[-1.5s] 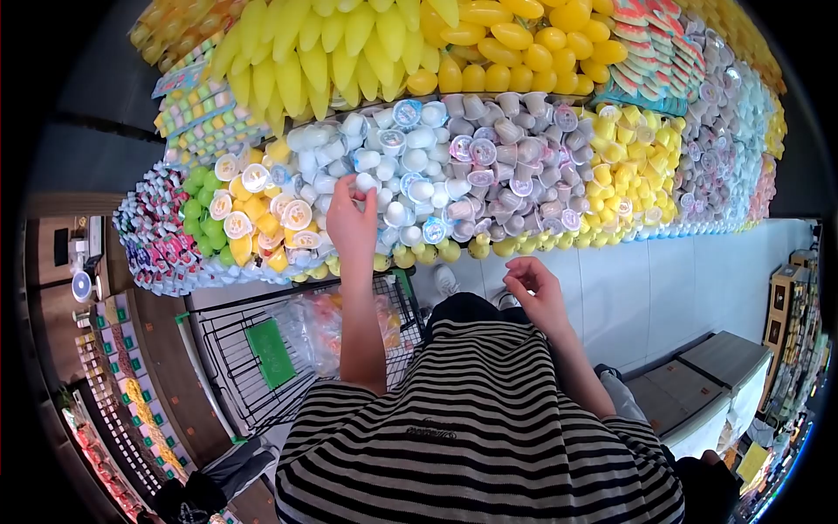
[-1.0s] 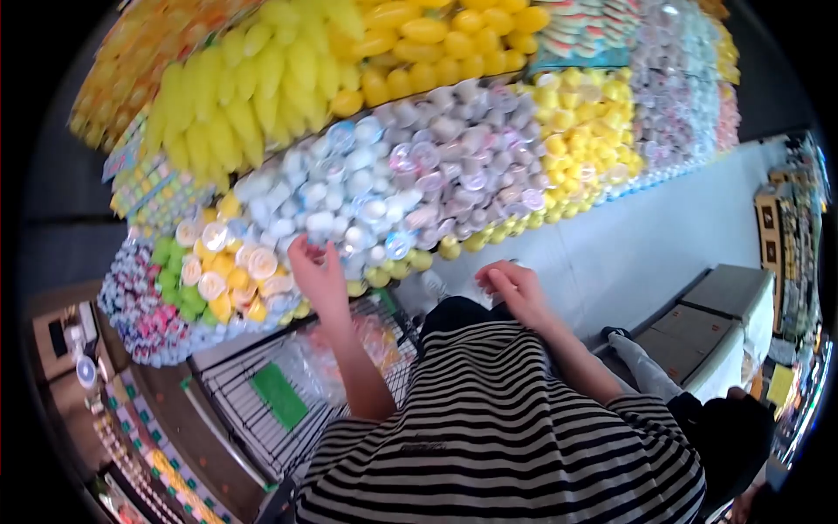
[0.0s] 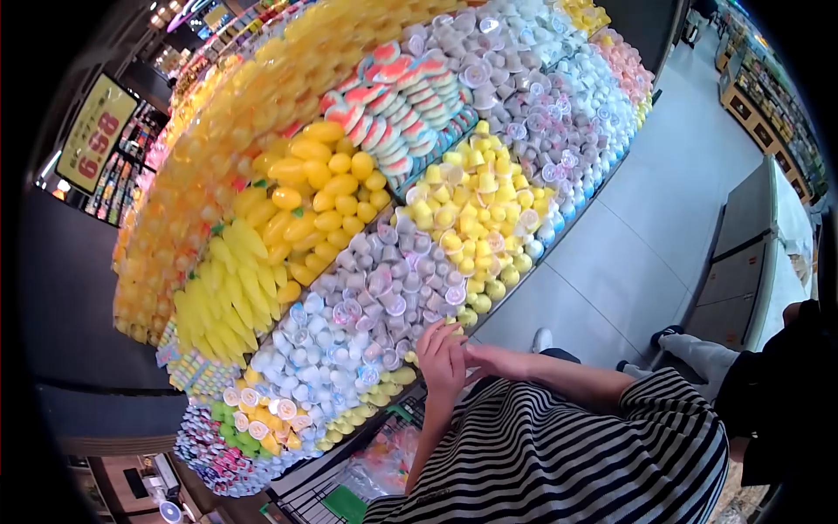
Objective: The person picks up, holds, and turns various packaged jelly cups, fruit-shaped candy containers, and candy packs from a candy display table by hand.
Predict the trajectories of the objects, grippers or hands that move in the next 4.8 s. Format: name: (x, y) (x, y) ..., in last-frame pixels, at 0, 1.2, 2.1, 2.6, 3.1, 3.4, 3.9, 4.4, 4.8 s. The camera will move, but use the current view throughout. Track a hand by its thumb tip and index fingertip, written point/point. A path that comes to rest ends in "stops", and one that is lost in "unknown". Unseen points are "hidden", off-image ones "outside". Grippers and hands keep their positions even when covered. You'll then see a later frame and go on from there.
large pale purple jelly cup: hidden hidden hidden hidden (436, 32) (436, 33) (586, 115) (570, 101) (578, 41)
left hand: (459, 345)/(460, 333) (518, 222)/(513, 210) (545, 177)/(544, 179) (509, 77)/(501, 68) (458, 37)/(436, 36) (452, 35)/(433, 36) (588, 117)/(575, 113) (589, 145)/(589, 145) (573, 180)/(571, 177)
right hand: (463, 348)/(444, 363) (555, 223)/(553, 225) (576, 141)/(576, 141) (583, 142)/(577, 139) (596, 144)/(591, 142) (597, 143)/(592, 142) (601, 128)/(585, 115) (582, 109)/(570, 96) (583, 52)/(591, 35)

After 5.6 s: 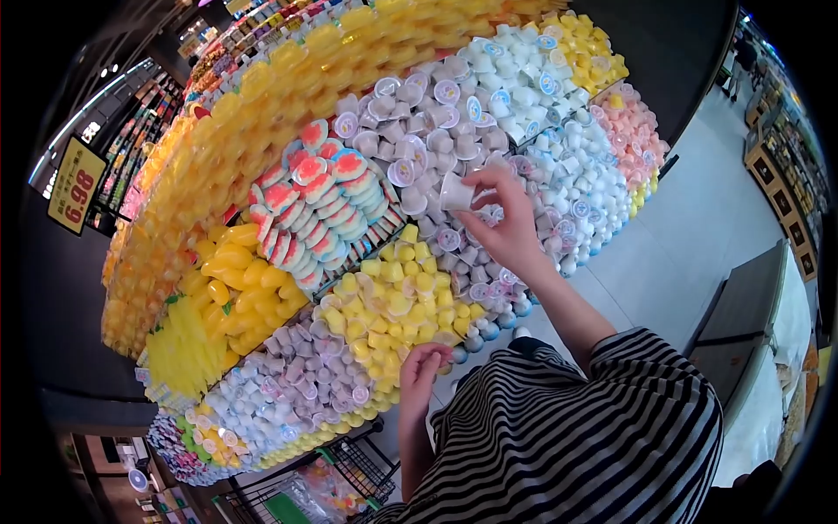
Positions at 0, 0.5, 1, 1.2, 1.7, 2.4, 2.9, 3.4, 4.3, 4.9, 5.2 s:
large pale purple jelly cup: (457, 193) (446, 198) (446, 171) (440, 166) (455, 169) (408, 146) (376, 116) hidden hidden hidden hidden
round blue, white and red candy pack: hidden hidden hidden hidden hidden hidden hidden hidden (279, 189) (420, 347) (446, 355)
left hand: (436, 354)/(444, 348) (445, 352)/(449, 345) (447, 348)/(453, 341) (443, 352)/(448, 345) (443, 355)/(447, 348) (424, 366)/(427, 358) (414, 381)/(415, 371) (394, 361)/(402, 354) (293, 192)/(276, 192) (400, 342)/(419, 332) (424, 340)/(462, 327)
right hand: (463, 199)/(470, 184) (457, 187)/(449, 203) (465, 155)/(437, 189) (459, 156)/(436, 177) (467, 167)/(447, 187) (408, 159)/(412, 137) (380, 123)/(380, 106) (485, 262)/(495, 279) (528, 279)/(526, 278) (477, 333)/(468, 312) (464, 373)/(435, 345)

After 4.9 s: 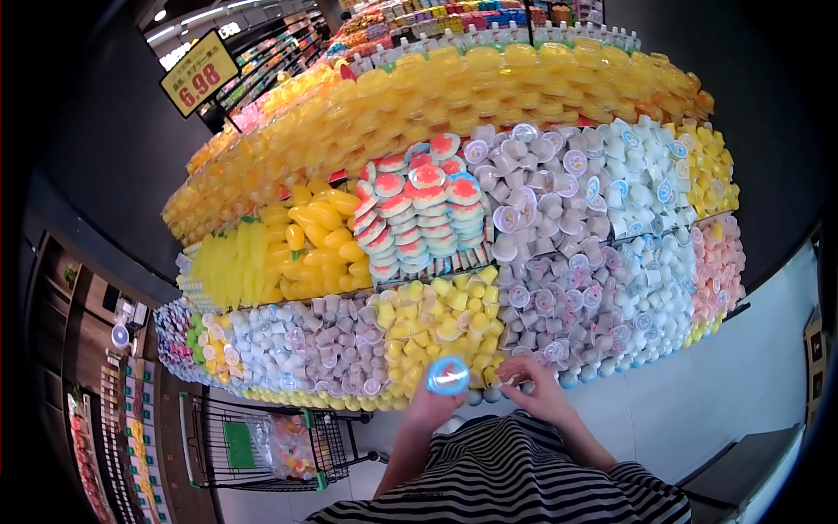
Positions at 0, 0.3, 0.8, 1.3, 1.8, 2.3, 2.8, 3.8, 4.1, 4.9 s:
round blue, white and red candy pack: (448, 376) (467, 395) (464, 391) (484, 373) (498, 281) (456, 273) (382, 269) hidden hidden hidden
left hand: (433, 364)/(455, 363) (455, 373)/(493, 378) (457, 368)/(485, 377) (474, 386)/(475, 364) (439, 385)/(452, 381) (410, 390)/(424, 389) (370, 394)/(384, 393) (360, 398)/(368, 405) (400, 381)/(400, 386) (528, 381)/(526, 373)
right hand: (503, 389)/(504, 368) (474, 418)/(463, 382) (476, 409)/(470, 380) (478, 397)/(488, 363) (506, 289)/(508, 262) (458, 291)/(463, 259) (396, 267)/(391, 260) (424, 340)/(431, 357) (508, 361)/(504, 366) (668, 272)/(679, 260)

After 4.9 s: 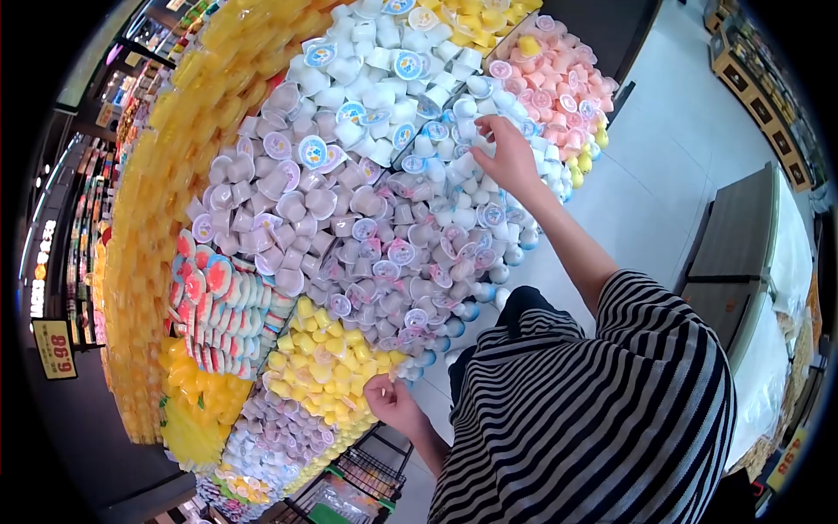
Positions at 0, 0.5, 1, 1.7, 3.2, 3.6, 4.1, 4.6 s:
left hand: (401, 378)/(389, 378) (423, 354)/(416, 355) (453, 343)/(449, 340) (371, 487)/(379, 496) outside outside outside outside
right hand: (474, 151)/(480, 127) (478, 125)/(482, 101) (474, 136)/(476, 113) (450, 237)/(442, 218) (341, 456)/(325, 449) (350, 422)/(334, 412) (346, 425)/(332, 417) (322, 481)/(308, 476)

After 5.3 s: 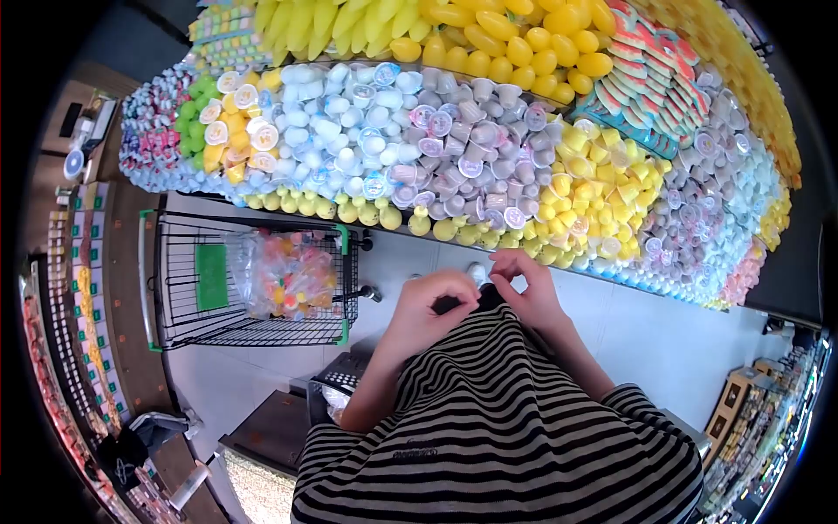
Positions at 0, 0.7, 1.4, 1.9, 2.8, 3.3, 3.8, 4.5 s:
small white jelly cup with blue lid: hidden hidden hidden (317, 125) (485, 306) (462, 320) (401, 248) (332, 119)
left hand: (469, 308)/(470, 302) (437, 266)/(441, 277) (361, 251)/(358, 245) (368, 253)/(368, 256) (495, 327)/(492, 297) (470, 335)/(473, 305) (406, 255)/(402, 231) (327, 130)/(317, 112)
right hand: (495, 278)/(494, 258) (535, 242)/(539, 244) (388, 163)/(387, 158) (320, 136)/(309, 116) (492, 278)/(463, 293) (470, 316)/(468, 314) (436, 263)/(442, 249) (437, 230)/(442, 213)

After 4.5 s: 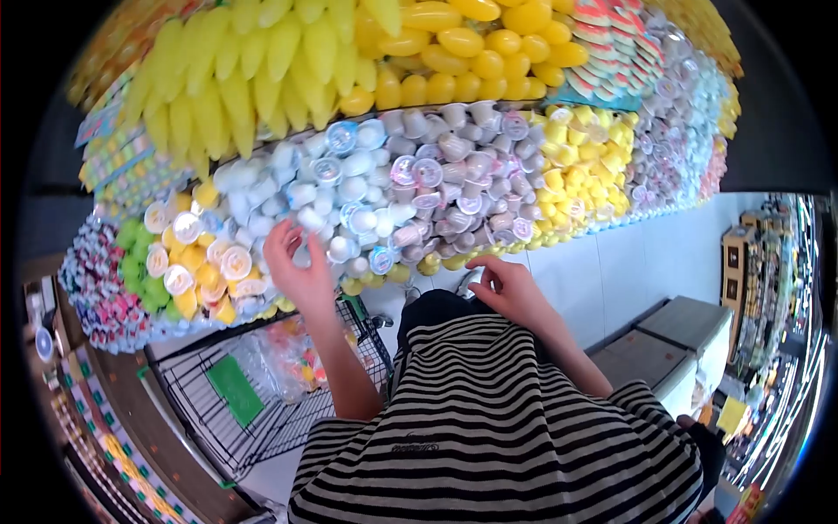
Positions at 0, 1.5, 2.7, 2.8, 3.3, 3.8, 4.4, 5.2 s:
small purple jelly cup: hidden (569, 246) (574, 260) (567, 260) (520, 159) (489, 152) hidden hidden
left hand: (310, 235)/(288, 221) (578, 260)/(573, 232) (583, 279)/(561, 253) (574, 281)/(551, 257) (503, 278)/(489, 260) (470, 273)/(467, 260) (441, 265)/(437, 266) (552, 267)/(552, 254)
right hand: (475, 289)/(471, 270) (586, 238)/(577, 241) (585, 267)/(577, 251) (578, 268)/(570, 250) (529, 168)/(526, 150) (500, 149)/(504, 144) (514, 206)/(510, 215) (549, 246)/(540, 229)

